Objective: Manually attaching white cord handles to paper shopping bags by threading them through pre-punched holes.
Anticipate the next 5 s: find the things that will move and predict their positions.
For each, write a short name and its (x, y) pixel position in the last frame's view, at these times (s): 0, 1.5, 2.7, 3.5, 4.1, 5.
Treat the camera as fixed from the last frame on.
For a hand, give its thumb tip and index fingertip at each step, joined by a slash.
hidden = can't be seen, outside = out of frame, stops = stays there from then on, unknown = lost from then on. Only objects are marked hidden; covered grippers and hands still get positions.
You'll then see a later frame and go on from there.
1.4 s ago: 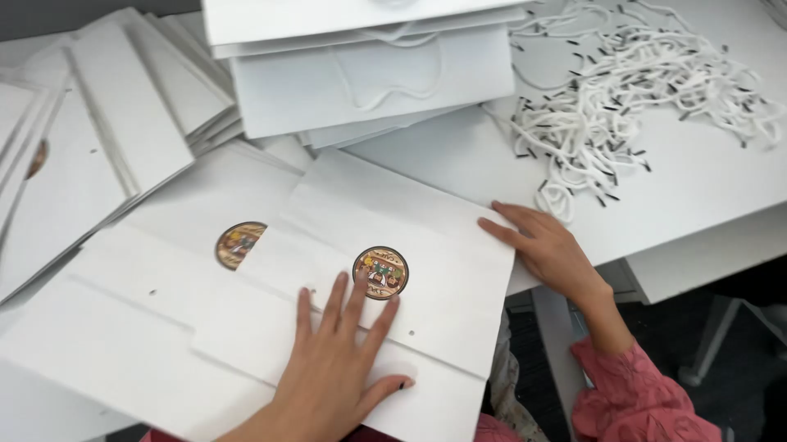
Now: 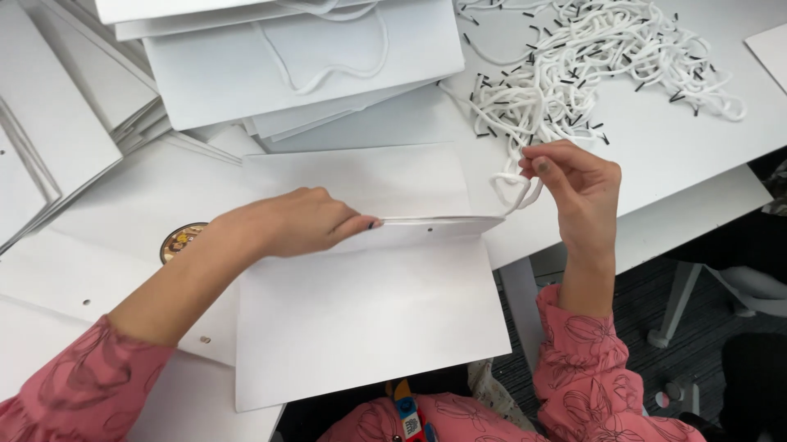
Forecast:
white cord with black tips: (516, 190) (504, 206) (511, 200) (506, 215) (509, 217) (484, 234)
left hand: (375, 225)/(348, 244) (382, 208)/(340, 202) (376, 191)/(353, 193) (377, 193)/(350, 192) (377, 193)/(353, 193) (377, 194)/(358, 193)
right hand: (536, 160)/(529, 151) (441, 232)/(449, 227) (441, 237)/(450, 229) (439, 246)/(445, 229) (439, 249)/(439, 225) (527, 200)/(539, 184)

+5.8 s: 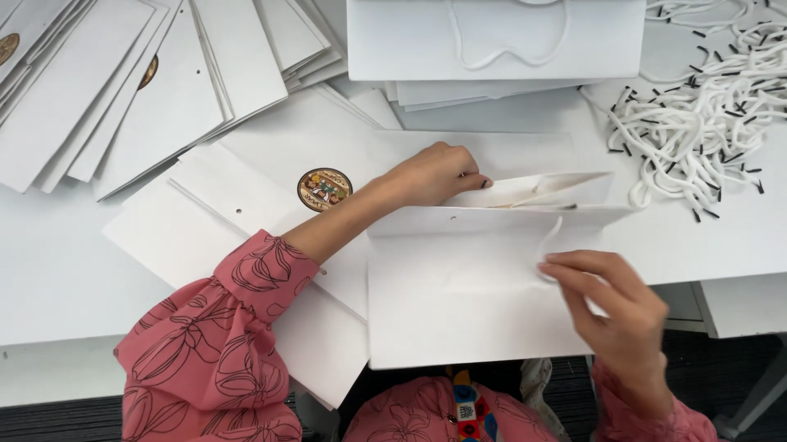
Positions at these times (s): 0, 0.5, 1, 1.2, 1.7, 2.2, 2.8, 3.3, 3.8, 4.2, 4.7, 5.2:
white paper bag with round logo: (482, 243) (500, 258) (499, 259) (496, 261) (494, 255) (489, 238) (487, 240) (484, 242) (472, 234) (477, 243) (463, 250) (457, 252)
white cord with black tips: (545, 248) (562, 235) (562, 233) (562, 235) (557, 254) (564, 270) (537, 302) (515, 328) (514, 345) stops
white cord with black tips: hidden hidden hidden hidden hidden hidden hidden hidden hidden (648, 177) (685, 134) (502, 237)
left hand: (488, 184)/(460, 198) (496, 210)/(494, 225) (500, 213)/(497, 230) (497, 215)/(497, 230) (507, 217)/(498, 231) (518, 230)/(502, 230) (515, 230)/(502, 229) (515, 232)/(507, 232) (502, 302)/(517, 259) (488, 310)/(504, 261) (443, 334)/(485, 285) (477, 315)/(468, 259)
right hand: (559, 272)/(552, 263) (506, 270)/(519, 267) (501, 275)/(508, 276) (501, 273)/(504, 275) (502, 291)/(518, 271) (498, 305)/(491, 292) (500, 310)/(493, 294) (527, 315)/(526, 303) (657, 197)/(660, 175) (655, 186)/(661, 177) (692, 163)/(684, 138) (554, 262)/(547, 227)

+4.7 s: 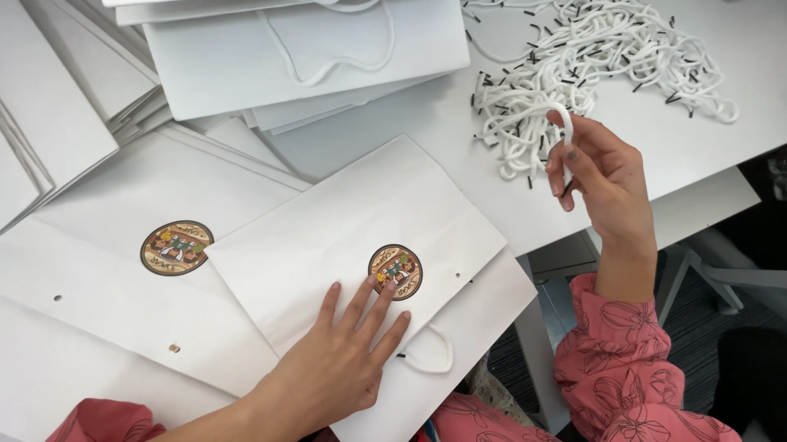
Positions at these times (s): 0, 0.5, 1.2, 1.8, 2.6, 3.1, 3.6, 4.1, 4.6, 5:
white cord with black tips: (559, 117) (417, 245) (414, 248) (409, 246) (409, 248) (405, 250) (404, 251) (410, 245) (485, 196) (399, 288)
left hand: (372, 372)/(404, 309) (402, 342)/(382, 284) (410, 326)/(389, 284) (381, 307)/(372, 300) (380, 309)/(369, 309) (378, 309)/(372, 307) (382, 309)/(372, 307) (386, 352)/(381, 290) (378, 373)/(355, 312) (380, 366)/(356, 312)
right hand: (570, 147)/(559, 120) (469, 261)/(456, 227) (463, 269)/(450, 229) (463, 265)/(447, 226) (457, 275)/(459, 276) (450, 277)/(457, 277) (448, 277)/(464, 282) (463, 194)/(453, 182) (563, 167)/(550, 147) (430, 308)/(415, 303)

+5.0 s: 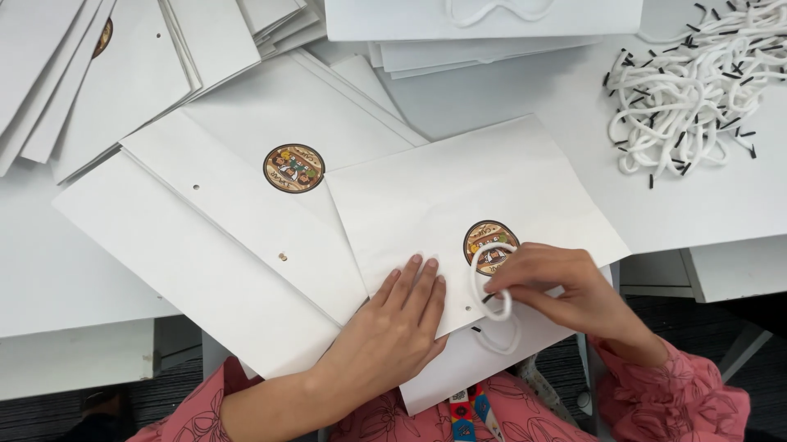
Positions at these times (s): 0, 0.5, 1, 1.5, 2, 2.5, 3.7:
white paper bag with round logo: (473, 248) (475, 250) (474, 249) (477, 250) (476, 253) (477, 252) (474, 266)
white cord with black tips: (477, 264) (505, 232) (470, 243) (453, 239) (467, 231) (474, 230) (540, 376)
left hand: (443, 336)/(430, 278) (444, 336)/(432, 279) (444, 330)/(431, 280) (441, 324)/(429, 289) (434, 312)/(432, 286) (440, 317)/(429, 285) (440, 341)/(427, 284)
right hand: (508, 293)/(495, 283) (533, 281)/(521, 237) (481, 298)/(463, 274) (483, 289)/(473, 264) (457, 304)/(472, 290) (472, 334)/(488, 321) (536, 389)/(525, 387)

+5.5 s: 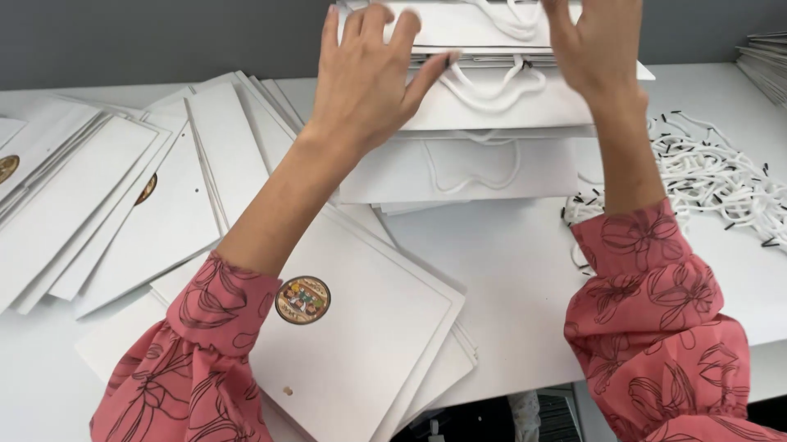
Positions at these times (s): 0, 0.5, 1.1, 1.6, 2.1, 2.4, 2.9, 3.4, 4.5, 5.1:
white paper bag with round logo: (486, 31) (466, 65) (465, 79) hidden hidden hidden hidden hidden hidden hidden
white paper bag with round logo: (301, 331) (301, 331) (301, 331) (255, 368) (395, 358) (446, 371) (451, 369) (452, 366) (455, 383) (452, 384)
white cord with black tips: hidden hidden hidden hidden hidden hidden (609, 307) (608, 289) (587, 317) (583, 314)
left hand: (446, 59)/(408, 33) (425, 107)/(411, 50) (327, 206)/(296, 152) (169, 326)/(124, 301) (315, 440)/(266, 383) outside/(353, 434) (455, 420)/(448, 354) (471, 393)/(466, 346) (461, 337)/(493, 318) (452, 335)/(487, 329)
right hand: outside/(557, 14) (478, 84)/(498, 33) (520, 178)/(517, 137) (395, 384)/(369, 308) (513, 313)/(487, 287) (569, 322)/(546, 298) (612, 311)/(610, 295) (611, 284)/(611, 278) (527, 338)/(531, 335) (520, 346)/(530, 337)

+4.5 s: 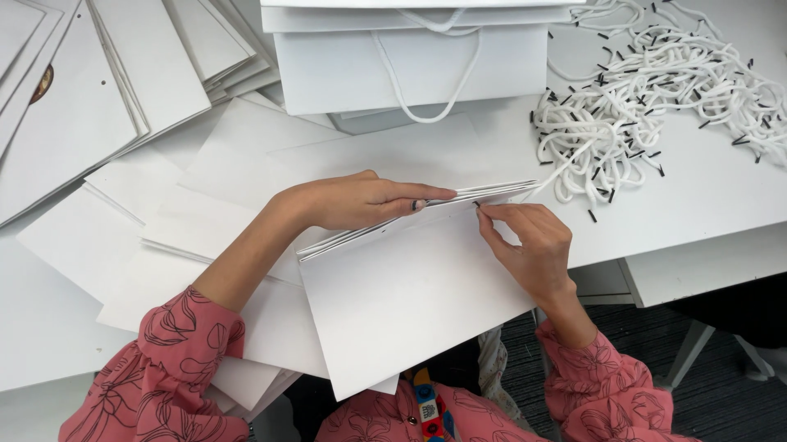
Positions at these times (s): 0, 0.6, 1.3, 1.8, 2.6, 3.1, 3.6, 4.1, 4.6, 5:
white cord with black tips: (541, 187) (538, 183) (537, 182) (536, 187) (534, 188) (534, 184) (545, 171) (582, 135) (521, 187) (475, 227)
left hand: (419, 210)/(452, 195) (411, 210)/(446, 206) (407, 207)/(444, 205) (405, 210)/(441, 210) (405, 210)/(445, 208) (409, 209)/(446, 207) (403, 203)/(440, 198) (399, 203)/(438, 197) (406, 199)/(443, 196) (411, 203)/(449, 192)
right hand: (484, 214)/(488, 209) (477, 221)/(486, 210) (470, 231)/(476, 216) (474, 233)/(473, 223) (474, 254)/(457, 219) (518, 207)/(506, 197) (625, 139)/(615, 138) (686, 68)/(670, 63) (567, 166)/(580, 150) (456, 261)/(444, 250)

